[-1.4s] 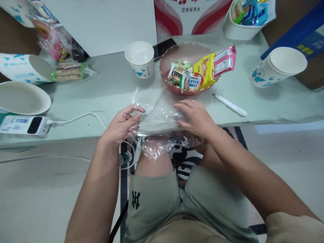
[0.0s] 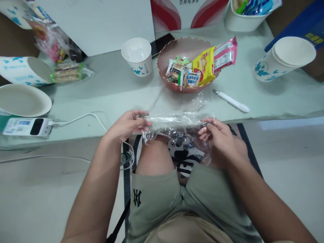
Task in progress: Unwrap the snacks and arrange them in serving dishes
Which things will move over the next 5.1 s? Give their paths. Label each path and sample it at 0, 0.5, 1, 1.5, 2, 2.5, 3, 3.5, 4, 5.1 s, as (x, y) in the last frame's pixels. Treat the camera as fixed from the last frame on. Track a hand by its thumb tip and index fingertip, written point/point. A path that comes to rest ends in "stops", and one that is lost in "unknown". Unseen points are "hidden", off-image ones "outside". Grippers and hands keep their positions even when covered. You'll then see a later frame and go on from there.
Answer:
clear plastic wrap sheet: (176, 128) (176, 134) (180, 134) (181, 131) (179, 128) (180, 137) (170, 140) (190, 133) (191, 147) (200, 114)
left hand: (148, 122)/(147, 114) (149, 117)/(145, 117) (140, 115)/(132, 114) (140, 120)/(138, 122) (156, 120)/(147, 114) (149, 126)/(150, 107) (163, 131)/(169, 108) (186, 135)/(184, 129) (177, 135)/(177, 136) (194, 119)/(196, 109)
right hand: (202, 123)/(201, 122) (206, 127)/(203, 126) (222, 134)/(222, 142) (222, 137)/(215, 138) (211, 135)/(220, 140) (218, 140)/(218, 130) (182, 142)/(182, 143) (194, 131)/(199, 133) (210, 138)/(203, 143) (202, 122)/(209, 125)

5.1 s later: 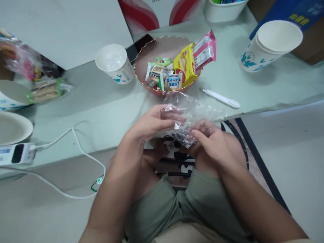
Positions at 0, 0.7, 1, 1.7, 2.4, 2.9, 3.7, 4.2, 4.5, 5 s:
clear plastic wrap sheet: (186, 120) (162, 125) (156, 108) (111, 79) (108, 69) hidden hidden hidden hidden hidden
clear plastic cracker overwrap: (50, 90) (50, 90) (50, 90) (50, 90) (50, 90) (50, 90) (55, 92) (102, 103) (132, 111) (145, 110)
green-edged cracker packet: (45, 88) (45, 88) (45, 88) (45, 88) (45, 88) (45, 88) (52, 92) (99, 102) (129, 109) (144, 108)
left hand: (180, 127)/(182, 115) (152, 122)/(148, 120) (104, 101)/(104, 95) (94, 99)/(95, 90) (92, 98)/(94, 100) (87, 99)/(88, 104) (119, 117)/(115, 122) (63, 96)/(97, 93) (125, 103)/(133, 100) (143, 123)/(147, 104)
right hand: (189, 129)/(198, 130) (171, 120)/(179, 122) (158, 114)/(166, 114) (111, 79)/(110, 76) (104, 61)/(106, 65) (102, 80)/(92, 67) (63, 93)/(52, 89) (122, 125)/(98, 111) (138, 133)/(130, 132) (145, 121)/(148, 125)

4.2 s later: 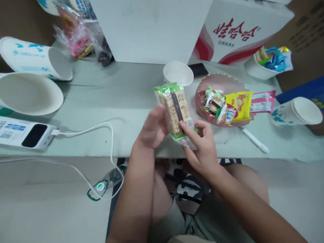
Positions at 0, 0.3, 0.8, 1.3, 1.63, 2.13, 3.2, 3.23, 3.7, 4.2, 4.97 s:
clear plastic cracker overwrap: (176, 113) (193, 127) (206, 130) (199, 129) (188, 118) (182, 114) (209, 133) (208, 133) (205, 133) (191, 121) (190, 120)
green-edged cracker packet: (175, 111) (193, 125) (206, 128) (199, 127) (187, 116) (181, 115) (208, 134) (207, 134) (205, 134) (191, 123) (189, 121)
white utility knife: (255, 140) (255, 140) (255, 140) (255, 140) (250, 132) (309, 138) (221, 148) (221, 148) (223, 141) (215, 152) (242, 136)
left hand: (171, 103)/(180, 105) (201, 121)/(194, 117) (212, 146)/(204, 124) (208, 143)/(194, 115) (192, 125)/(190, 107) (187, 118)/(192, 112) (221, 132)/(209, 127) (220, 133)/(208, 127) (215, 136)/(204, 119) (204, 121)/(195, 110) (195, 116)/(191, 110)
right hand: (187, 139)/(179, 122) (195, 151)/(191, 148) (205, 142)/(208, 146) (232, 140)/(231, 145) (254, 135)/(259, 131) (259, 141)/(256, 140) (222, 155)/(212, 157) (222, 155)/(212, 158) (221, 143)/(215, 148) (211, 158)/(209, 162) (245, 138)/(240, 137)

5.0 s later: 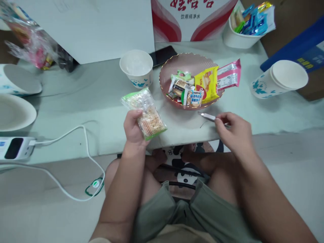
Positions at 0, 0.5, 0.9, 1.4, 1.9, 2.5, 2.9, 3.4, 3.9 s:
clear plastic cracker overwrap: (144, 113) (175, 119) (184, 127) (174, 123) (176, 122) (174, 122) (173, 122) (168, 117) (153, 114)
green-edged cracker packet: (145, 113) (176, 120) (185, 127) (178, 123) (177, 123) (175, 126) (172, 126) (166, 126) (165, 127)
white utility knife: (212, 118) (218, 121) stops
left hand: (142, 108)/(143, 102) (174, 121)/(159, 104) (173, 122)/(172, 121) (152, 115)/(147, 112) (162, 113)/(159, 118) (152, 102)/(150, 111) (150, 101)/(148, 112) (140, 96)/(141, 107) (122, 91)/(126, 105)
right hand: (215, 120)/(213, 120) (184, 128)/(184, 122) (191, 124)/(193, 117) (193, 133)/(193, 113) (193, 132)/(195, 114) (203, 126)/(200, 119) (202, 119)/(198, 121) (177, 129)/(174, 124) (172, 134)/(164, 131)

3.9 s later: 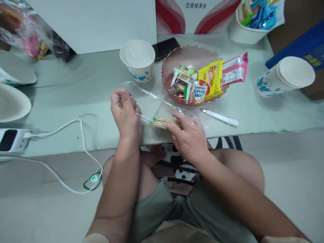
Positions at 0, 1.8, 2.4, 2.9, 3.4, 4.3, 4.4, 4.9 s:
clear plastic cracker overwrap: (154, 108) (142, 112) (146, 118) (147, 113) (150, 116) (154, 114) (161, 116) (155, 115)
green-edged cracker packet: (166, 123) (199, 124) (184, 122) (181, 124) (192, 125) (229, 130) (266, 126) (255, 35)
green-edged cracker packet: hidden (177, 127) (158, 124) (159, 122) (168, 119) (194, 111) (224, 102) (201, 74)
left hand: (122, 82)/(126, 97) (108, 90)/(109, 104) (128, 82)/(135, 101) (161, 118)/(153, 118) (142, 109)/(140, 114) (121, 104)/(120, 110) (122, 103)/(121, 110) (117, 99)/(117, 108)
right hand: (173, 129)/(165, 127) (185, 125)/(182, 115) (174, 120)/(173, 116) (169, 125)/(168, 119) unknown

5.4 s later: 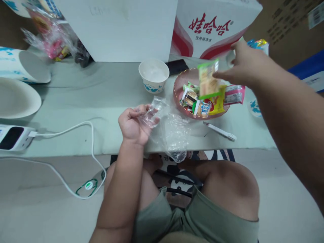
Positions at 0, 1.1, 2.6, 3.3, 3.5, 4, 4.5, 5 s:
clear plastic cracker overwrap: (168, 127) (192, 124) (189, 140) (206, 136) (208, 136) (199, 136) (195, 136) (189, 131)
left hand: (139, 110)/(137, 117) (175, 119)/(175, 121) (153, 120)/(157, 117) (152, 111)/(156, 109) (165, 122)/(163, 105) (154, 101)/(151, 104) (165, 110)/(159, 111) (159, 104)/(152, 111)

